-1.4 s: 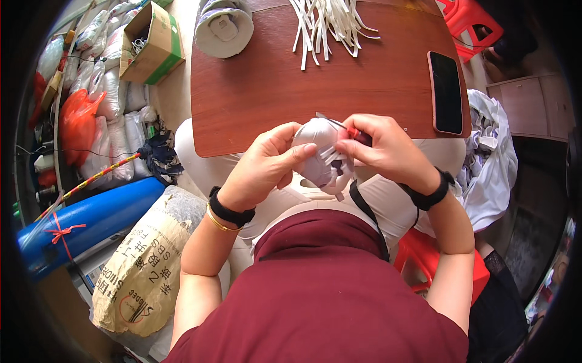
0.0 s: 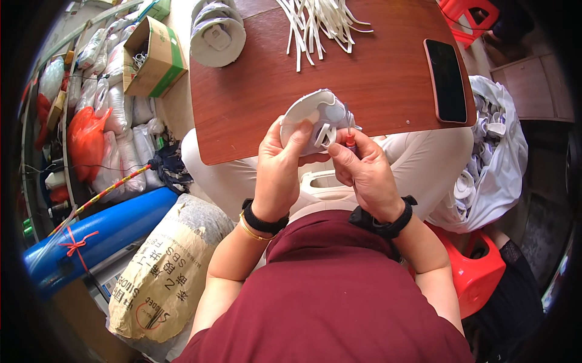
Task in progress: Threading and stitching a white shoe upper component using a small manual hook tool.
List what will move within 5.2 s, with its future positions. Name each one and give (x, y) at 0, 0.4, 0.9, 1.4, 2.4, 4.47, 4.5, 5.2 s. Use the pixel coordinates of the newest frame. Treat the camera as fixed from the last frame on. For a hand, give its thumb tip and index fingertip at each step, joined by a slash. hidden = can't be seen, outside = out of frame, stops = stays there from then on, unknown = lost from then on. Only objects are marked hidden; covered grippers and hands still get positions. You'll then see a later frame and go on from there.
left hand: (302, 123)/(311, 116) (304, 131)/(309, 121) (308, 149)/(307, 132) (314, 153)/(306, 137) (294, 120)/(304, 116) (306, 144)/(307, 130) (307, 144)/(308, 131) (307, 129)/(307, 120)
right hand: (334, 146)/(331, 147) (332, 140)/(328, 135) (329, 144)/(331, 143) (327, 146)/(330, 145) (336, 143)/(334, 135) (328, 145)/(332, 142) (329, 146)/(333, 144) (322, 146)/(328, 147)

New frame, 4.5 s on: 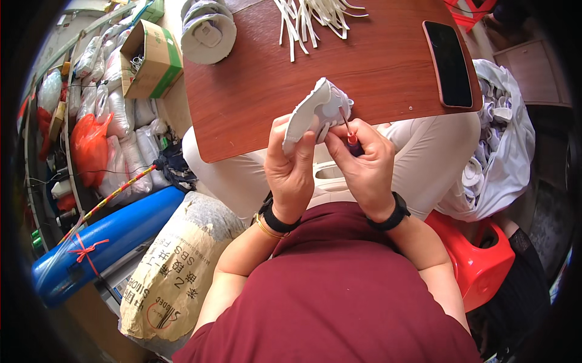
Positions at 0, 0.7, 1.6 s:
white and lavender shoe upper: (317, 111) (309, 109) (322, 139)
red-handled hook tool: (352, 138) (340, 133) (368, 105)
left hand: (304, 136)/(305, 122) (304, 119)/(303, 110) (314, 152)/(317, 116)
right hand: (328, 137)/(333, 134) (321, 137)/(327, 137) (350, 109)/(343, 106)

